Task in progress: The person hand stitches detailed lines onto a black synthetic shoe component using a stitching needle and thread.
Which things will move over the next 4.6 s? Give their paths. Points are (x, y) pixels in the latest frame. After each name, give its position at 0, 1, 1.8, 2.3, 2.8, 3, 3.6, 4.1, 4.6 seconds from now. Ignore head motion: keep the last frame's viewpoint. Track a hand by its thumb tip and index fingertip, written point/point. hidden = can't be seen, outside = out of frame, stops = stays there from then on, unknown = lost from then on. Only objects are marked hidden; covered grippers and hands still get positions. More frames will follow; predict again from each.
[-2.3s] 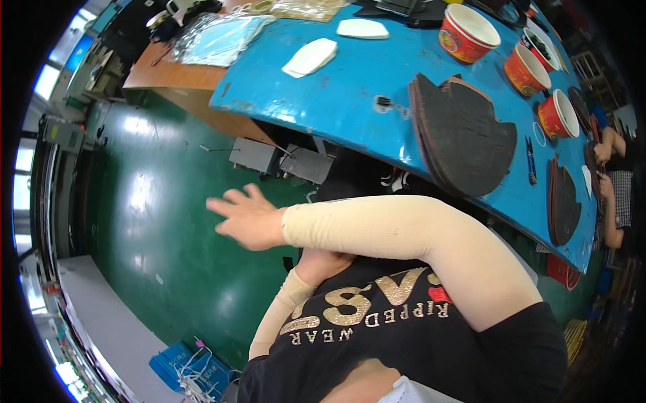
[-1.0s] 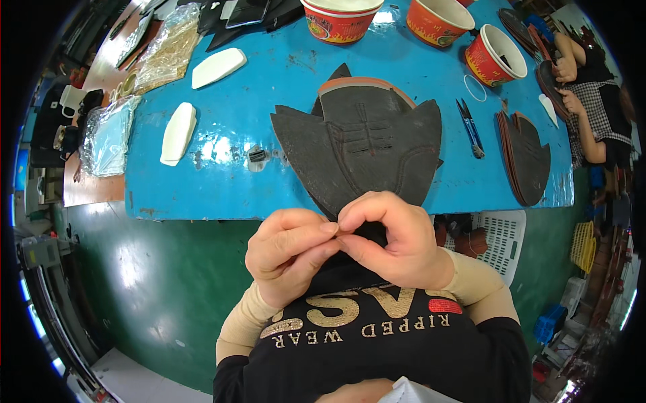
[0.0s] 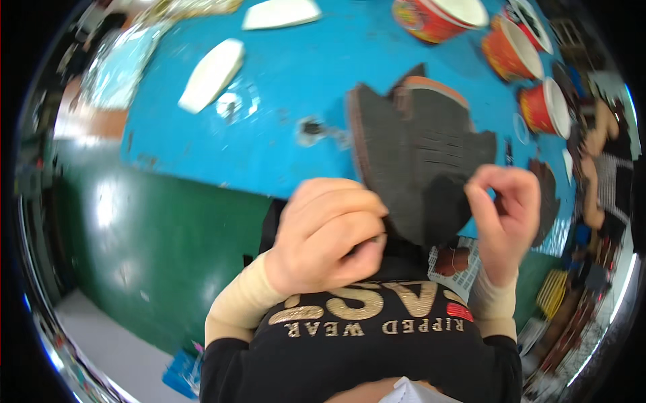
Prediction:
blue thread snips: (509, 153) (509, 153) (508, 165) (455, 202) (451, 197) (444, 200) (444, 196) (442, 196) (525, 173)
left hand: (364, 229)/(378, 228) (384, 204)/(398, 200) (386, 196)/(404, 190) stops
right hand: (467, 195)/(490, 184) (440, 163)/(454, 158) (508, 179)/(516, 167) (463, 212)/(438, 209) (456, 208)/(439, 209) (446, 213)/(433, 205) (449, 208)/(432, 201) (444, 208)/(432, 205) (519, 183)/(523, 174)

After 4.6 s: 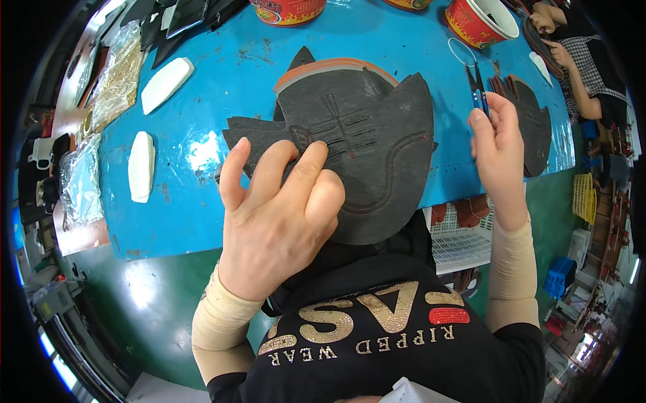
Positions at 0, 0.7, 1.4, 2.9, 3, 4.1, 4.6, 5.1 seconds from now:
blue thread snips: (478, 94) (464, 106) stops
thin black strip: hidden hidden hidden hidden hidden hidden (349, 131) (327, 134)
left hand: (312, 195)/(314, 190) (312, 197)/(317, 194) (307, 203)/(312, 206) (315, 205)/(315, 206) (315, 203)/(316, 202) (348, 252)/(343, 235) (327, 234)/(323, 219) (312, 214)/(310, 207)
right hand: (477, 109)/(479, 95) (378, 154)/(348, 141) (392, 152)/(366, 134) (395, 151)/(367, 126) (392, 150)/(358, 135) (360, 242)/(365, 230) (372, 137)/(377, 120) (351, 131)/(351, 119)

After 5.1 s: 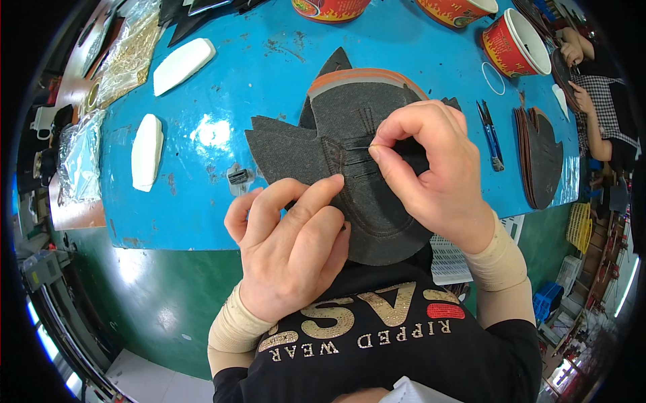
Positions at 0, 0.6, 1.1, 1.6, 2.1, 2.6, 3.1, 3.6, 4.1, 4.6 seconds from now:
blue thread snips: (491, 136) (491, 136) (489, 125) (500, 127) (476, 178) (386, 158) (379, 152) (386, 149) (475, 140) (384, 103)
thin black strip: (358, 148) (363, 143) (363, 141) (366, 138) (363, 139) (364, 140) (363, 140) (364, 140) hidden hidden
left hand: (329, 226)/(331, 222) (341, 195)/(353, 188) (343, 188)/(350, 176) (348, 179)/(360, 161) (344, 182)/(358, 155) (338, 186)/(350, 169) (340, 186)/(350, 173) (339, 185)/(351, 168) (338, 194)/(346, 181) (323, 194)/(333, 181)
right hand: (382, 148)/(388, 139) (378, 144)/(380, 134) (496, 152)/(504, 133) (503, 134)/(500, 115) (477, 177)/(460, 176) (399, 163)/(397, 194) (388, 155)/(390, 191) (390, 158)/(388, 188) (441, 142)/(453, 116) (374, 117)/(378, 84)

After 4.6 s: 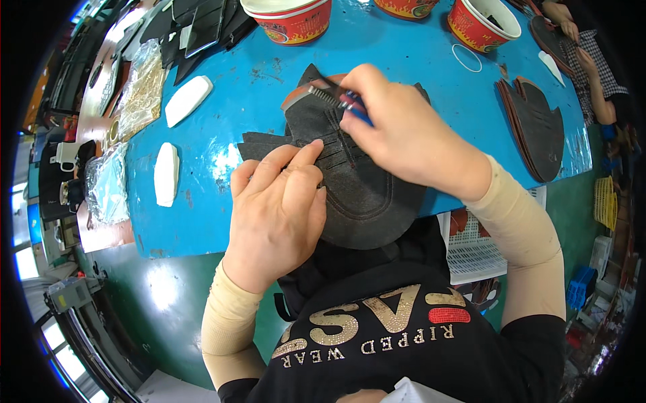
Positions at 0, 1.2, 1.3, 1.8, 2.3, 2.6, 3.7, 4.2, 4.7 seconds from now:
blue thread snips: (345, 102) (504, 180) (486, 135) (487, 146) stops
black shoe upper piece: (348, 159) (348, 159) (348, 159) (343, 155) (366, 181) (369, 178) (538, 127) stops
left hand: (312, 191)/(317, 177) (300, 248)/(297, 247) (311, 251)/(308, 252) (309, 240)/(304, 239) (298, 235)/(295, 238) (361, 249)/(351, 260) (329, 246)/(335, 247) (338, 240)/(339, 226) (349, 249)/(342, 241)
right hand: (348, 118)/(346, 88) (490, 183)/(500, 170) (483, 148)/(494, 133) (408, 130)/(430, 102) (452, 146)/(463, 133) (486, 158)/(487, 141) (575, 116)/(574, 115) (551, 114)/(559, 108) (361, 242)/(363, 237)

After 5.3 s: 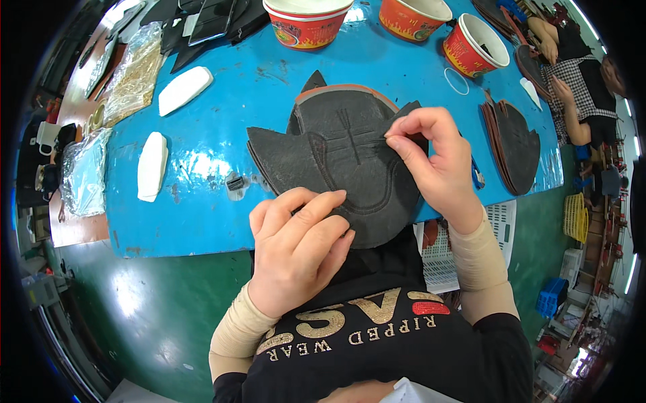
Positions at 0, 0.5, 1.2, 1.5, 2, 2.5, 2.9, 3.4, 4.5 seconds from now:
blue thread snips: (476, 173) (476, 173) (476, 173) (476, 173) (476, 173) (459, 175) (408, 173) (386, 147) (392, 116)
thin black strip: (376, 139) (364, 136) (359, 136) (365, 137) (369, 134) (370, 134) (370, 133) (370, 133) hidden
left hand: (334, 235)/(340, 227) (351, 199)/(357, 189) (343, 189)/(348, 183) (350, 186)/(356, 177) (352, 183)/(357, 172) (357, 180)/(359, 169) (362, 180)/(362, 172) (364, 183)/(362, 173) (348, 180)/(356, 172)
right hand: (391, 139)/(403, 127) (377, 134)/(389, 123) (370, 134)/(382, 127) (370, 133)/(382, 124) (450, 138)/(459, 125) (462, 145)/(436, 137) (403, 145)/(398, 171) (396, 148)/(393, 163) (380, 126)/(391, 97)

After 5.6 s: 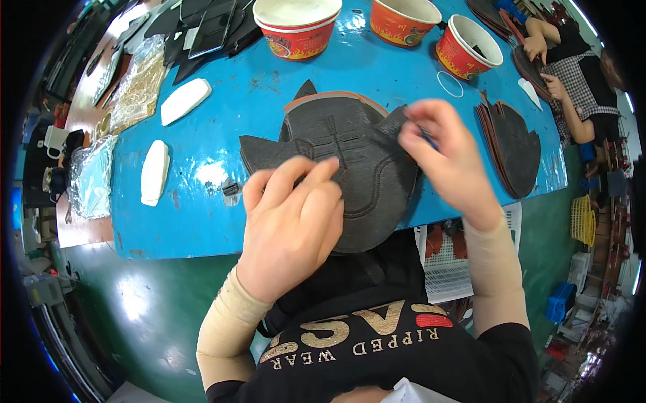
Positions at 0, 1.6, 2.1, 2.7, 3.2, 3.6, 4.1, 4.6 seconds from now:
blue thread snips: (424, 134) (456, 153) stops
small bunch of black strips: hidden (327, 233) (324, 240) (337, 242) hidden hidden hidden hidden
left hand: (328, 207)/(329, 198) (333, 241)/(323, 227) (330, 238)/(323, 223) (340, 245)/(337, 232) (343, 243)/(352, 227) (344, 201)/(354, 186) (354, 199)/(357, 188) (344, 195)/(355, 184)
right hand: (406, 141)/(411, 118) (337, 232)/(352, 222) (350, 228)/(341, 213) (382, 203)/(384, 192) (383, 158)/(381, 147) (382, 163)/(378, 151) (384, 165)/(380, 149) (471, 179)/(475, 184)

